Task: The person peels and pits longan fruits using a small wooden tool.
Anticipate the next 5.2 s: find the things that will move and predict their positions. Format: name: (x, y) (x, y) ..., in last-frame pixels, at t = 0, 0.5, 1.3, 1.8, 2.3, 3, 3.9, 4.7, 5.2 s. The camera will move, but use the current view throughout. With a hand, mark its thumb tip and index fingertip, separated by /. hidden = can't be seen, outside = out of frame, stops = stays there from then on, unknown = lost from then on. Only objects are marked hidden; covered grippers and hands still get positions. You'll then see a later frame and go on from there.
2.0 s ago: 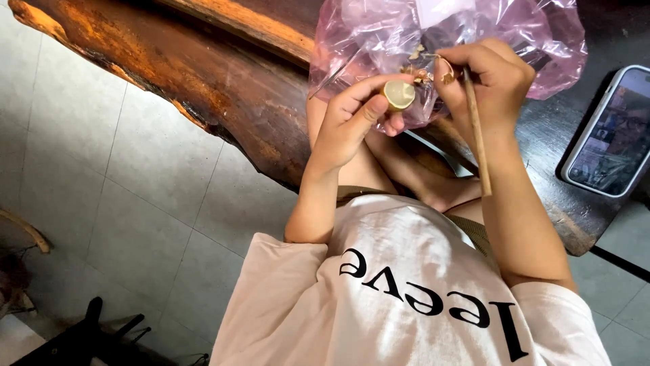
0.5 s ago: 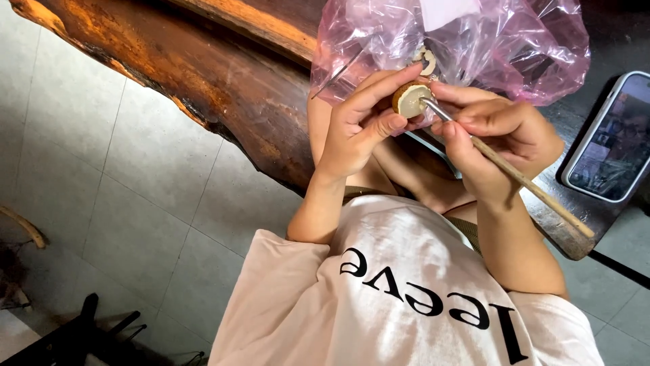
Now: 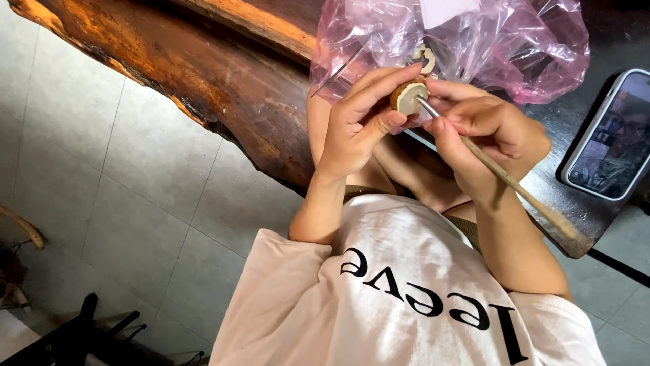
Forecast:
partly peeled longan fruit: (408, 99) (407, 88) (413, 102) (416, 108) (418, 113) (416, 113) (412, 97) (397, 80) (402, 80)
wooden-handled metal-tipped pitting tool: (498, 169) (500, 149) (527, 157) (542, 152) (540, 137) (541, 140) (523, 163) (490, 123) (506, 149)
left hand: (405, 119)/(410, 75) (399, 103)/(410, 69) (407, 111)/(422, 83) (408, 114)/(426, 84) (409, 116)/(426, 94) (407, 114)/(425, 95) (402, 103)/(420, 76) (387, 98)/(393, 61) (396, 97)/(389, 77)
right hand: (439, 116)/(459, 126) (440, 100)/(461, 114) (422, 110)/(457, 110) (423, 115)/(464, 115) (427, 118)/(467, 116) (425, 124)/(460, 119) (419, 104)/(456, 117) (449, 76)/(446, 61) (449, 91)/(465, 102)

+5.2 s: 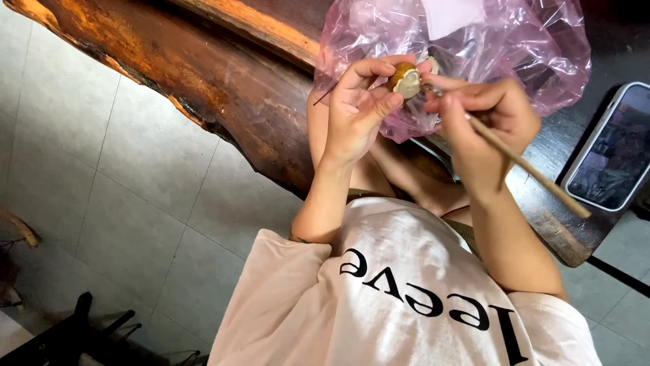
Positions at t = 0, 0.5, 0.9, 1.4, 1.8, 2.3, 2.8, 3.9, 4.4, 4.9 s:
partly peeled longan fruit: (404, 80) (408, 87) (410, 86) (410, 83) (409, 80) (412, 77) (413, 77) (400, 65) (411, 88) (411, 98)
wooden-handled metal-tipped pitting tool: (508, 151) (488, 157) (501, 153) (519, 129) (482, 153) (501, 138) (528, 105) (457, 122) (484, 169) (464, 179)
left hand: (398, 98)/(392, 78) (407, 106)/(404, 71) (410, 103)/(410, 69) (414, 98)/(408, 63) (415, 92)/(409, 65) (416, 90)/(412, 59) (415, 89)/(413, 57) (398, 74)/(398, 40) (396, 100)/(406, 67) (404, 114)/(404, 77)
right hand: (452, 92)/(467, 104) (444, 100)/(457, 110) (438, 94)/(448, 114) (446, 84)/(459, 100) (437, 92)/(440, 107) (444, 87)/(455, 104) (454, 73)/(467, 86) (425, 80)/(436, 80) (443, 117)/(474, 122) (428, 120)/(453, 140)

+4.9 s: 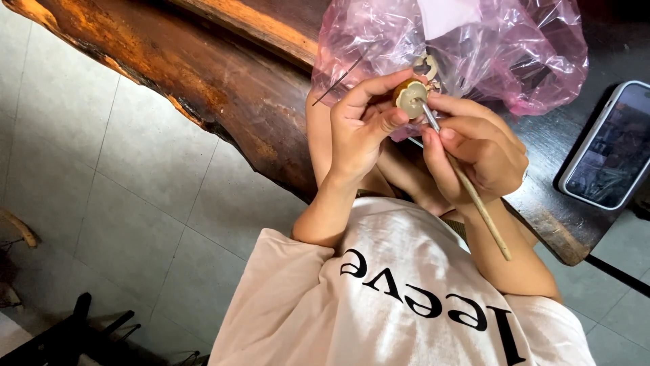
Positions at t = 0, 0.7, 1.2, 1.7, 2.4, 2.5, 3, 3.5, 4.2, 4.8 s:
partly peeled longan fruit: (411, 98) (416, 100) (409, 98) (405, 100) (408, 94) (409, 95) (413, 90) (403, 82) (406, 91) (406, 90)
wooden-handled metal-tipped pitting tool: (464, 179) (457, 179) (454, 177) (455, 176) (467, 167) (471, 169) (471, 167) (440, 176) (461, 171) (453, 171)
left hand: (404, 114)/(404, 77) (405, 116)/(407, 78) (395, 111)/(405, 77) (389, 109)/(407, 78) (395, 108)/(407, 70) (394, 108)/(408, 73) (396, 104)/(409, 71) (387, 95)/(402, 65) (384, 95)/(414, 74) (396, 103)/(410, 73)
right hand: (428, 120)/(453, 140) (424, 116)/(444, 140) (417, 123)/(438, 138) (411, 123)/(430, 136) (419, 118)/(441, 134) (417, 121)/(438, 130) (425, 117)/(447, 126) (411, 119)/(430, 139) (418, 118)/(443, 135) (413, 121)/(431, 138)

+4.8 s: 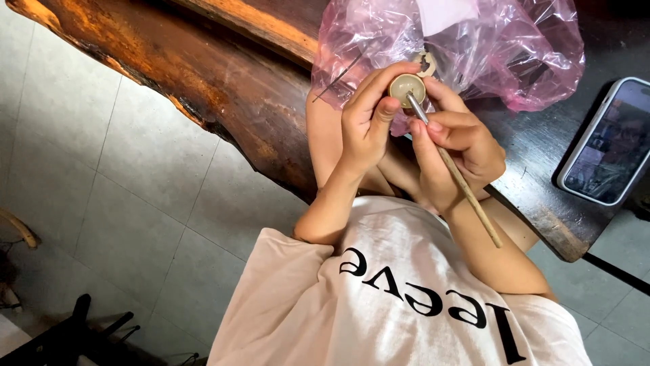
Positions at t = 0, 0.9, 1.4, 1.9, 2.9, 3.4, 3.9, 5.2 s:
partly peeled longan fruit: (406, 90) (405, 94) (410, 91) (405, 91) (409, 98) (415, 122) (419, 99) (407, 98)
wooden-handled metal-tipped pitting tool: (454, 171) (460, 171) (469, 164) (459, 163) (487, 153) (524, 136) (516, 140) (517, 117)
left hand: (396, 103)/(410, 74) (386, 107)/(403, 73) (387, 94)/(412, 69) (388, 86)/(408, 70) (395, 107)/(416, 70) (398, 125)/(429, 101) (411, 117)/(422, 80) (407, 118)/(413, 76)
right hand: (413, 121)/(432, 138) (426, 120)/(444, 132) (422, 112)/(441, 122) (413, 114)/(429, 120) (423, 121)/(440, 123) (437, 140)/(453, 133) (435, 115)/(450, 115) (434, 107)/(455, 114)

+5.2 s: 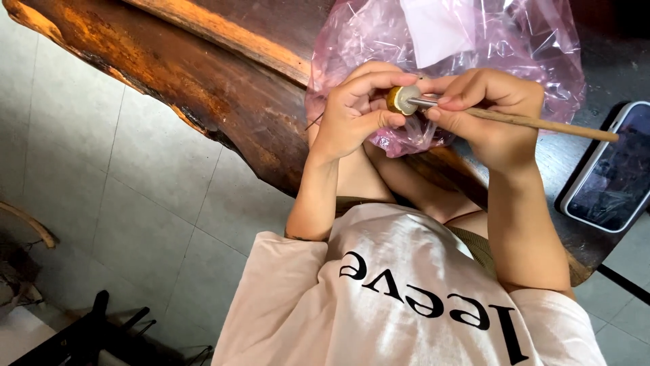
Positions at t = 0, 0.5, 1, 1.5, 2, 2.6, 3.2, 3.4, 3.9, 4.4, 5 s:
partly peeled longan fruit: (403, 100) (393, 88) (402, 91) (404, 95) (404, 93) (406, 98) (404, 98) (402, 99) (398, 101) (398, 101) (372, 87)
wooden-handled metal-tipped pitting tool: (513, 119) (545, 113) (515, 123) (508, 105) (498, 123) (503, 106) (501, 99) (503, 100) (501, 100) (502, 99) (530, 92)
left hand: (403, 120)/(409, 78) (397, 112)/(395, 69) (406, 114)/(407, 73) (405, 122)/(409, 69) (407, 114)/(412, 74) (413, 115)/(420, 75) (409, 118)/(417, 77) (407, 120)/(414, 80) (402, 121)/(409, 81) (401, 123)/(410, 83) (385, 116)/(389, 77)
right hand: (430, 109)/(451, 116) (476, 89)/(504, 95) (440, 108)/(458, 103) (441, 106)/(460, 98) (423, 103)/(438, 104) (426, 102)/(443, 102) (425, 102)/(443, 99) (430, 103)/(447, 101) (430, 104)/(448, 102) (434, 102)/(453, 99) (445, 96)/(467, 96)

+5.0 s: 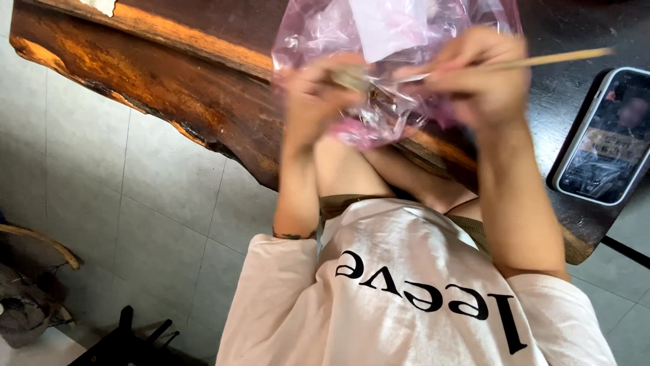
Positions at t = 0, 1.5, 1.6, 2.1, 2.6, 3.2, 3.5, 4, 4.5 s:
partly peeled longan fruit: (350, 78) (377, 89) (373, 90) (372, 98) (373, 102) (377, 99) (373, 95) (355, 92) (368, 93)
wooden-handled metal-tipped pitting tool: (508, 64) (462, 114) (454, 125) (465, 122) (462, 136) (481, 102) (476, 103) (484, 122) (430, 154)
left hand: (367, 106)/(366, 66) (378, 104)/(390, 63) (375, 103)/(389, 67) (384, 110)/(378, 78) (385, 119)/(383, 86) (390, 114)/(388, 85) (390, 107)/(388, 83) (374, 98)/(370, 66) (397, 112)/(378, 48)
right hand: (422, 79)/(444, 76) (396, 100)/(412, 100) (393, 106)/(410, 106) (395, 113)/(403, 111) (399, 118)/(407, 115) (412, 104)/(421, 106) (420, 97)/(427, 95) (426, 96)/(447, 97) (382, 116)/(406, 122)

